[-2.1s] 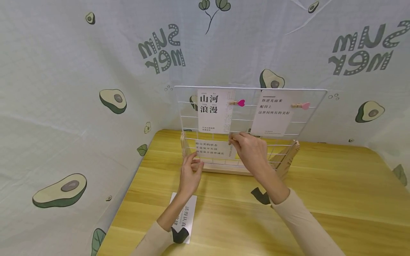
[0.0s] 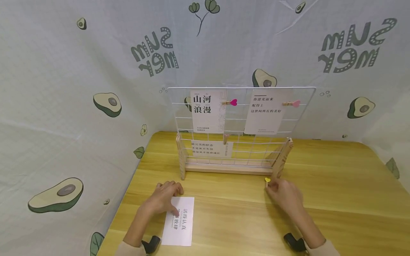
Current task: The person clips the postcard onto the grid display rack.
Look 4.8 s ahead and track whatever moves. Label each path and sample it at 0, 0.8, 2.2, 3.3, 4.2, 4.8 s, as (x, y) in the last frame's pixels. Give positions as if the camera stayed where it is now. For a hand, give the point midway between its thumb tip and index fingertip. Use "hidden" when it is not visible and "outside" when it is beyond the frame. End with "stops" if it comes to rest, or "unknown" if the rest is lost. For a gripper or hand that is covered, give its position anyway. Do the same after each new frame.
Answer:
white postcard with two lines of text (活得认真 笑得放肆): (179, 220) (187, 206) (202, 189) (223, 180) (243, 167) (253, 159)
wooden clothespin with yellow heart: (268, 182) (264, 186) (260, 195) (259, 189) (264, 188) (263, 184)
left hand: (188, 207) (187, 195) (192, 185) (212, 183) (231, 172) (240, 164)
right hand: (276, 189) (275, 193) (263, 199) (264, 192) (268, 190) (270, 187)

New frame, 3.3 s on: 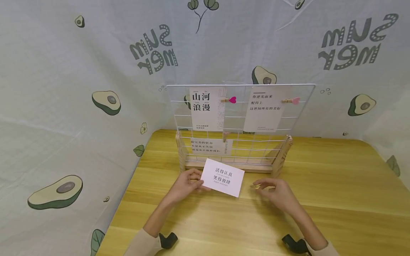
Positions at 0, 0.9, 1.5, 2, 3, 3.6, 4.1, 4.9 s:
white postcard with two lines of text (活得认真 笑得放肆): (222, 178) (242, 165) (252, 157) (254, 153) (255, 152) stops
wooden clothespin with yellow heart: (258, 187) (263, 186) (263, 182) (264, 181) (275, 166) (278, 152) (279, 144) (279, 140)
left hand: (211, 181) (231, 170) (240, 162) (243, 160) (244, 158) (244, 156) stops
right hand: (264, 190) (268, 188) (270, 185) (273, 184) (284, 167) (291, 154) (292, 145) (290, 141)

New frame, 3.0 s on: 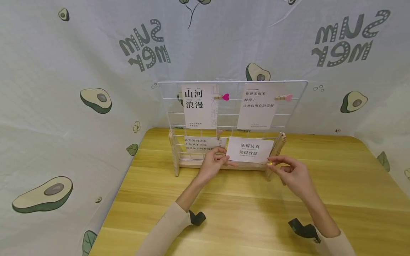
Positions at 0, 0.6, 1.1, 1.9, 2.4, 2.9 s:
wooden clothespin with yellow heart: (269, 164) (272, 149) (273, 142) (272, 138) (269, 137) (268, 137)
right hand: (277, 164) (285, 152) (286, 143) (284, 139) (280, 137) (277, 137)

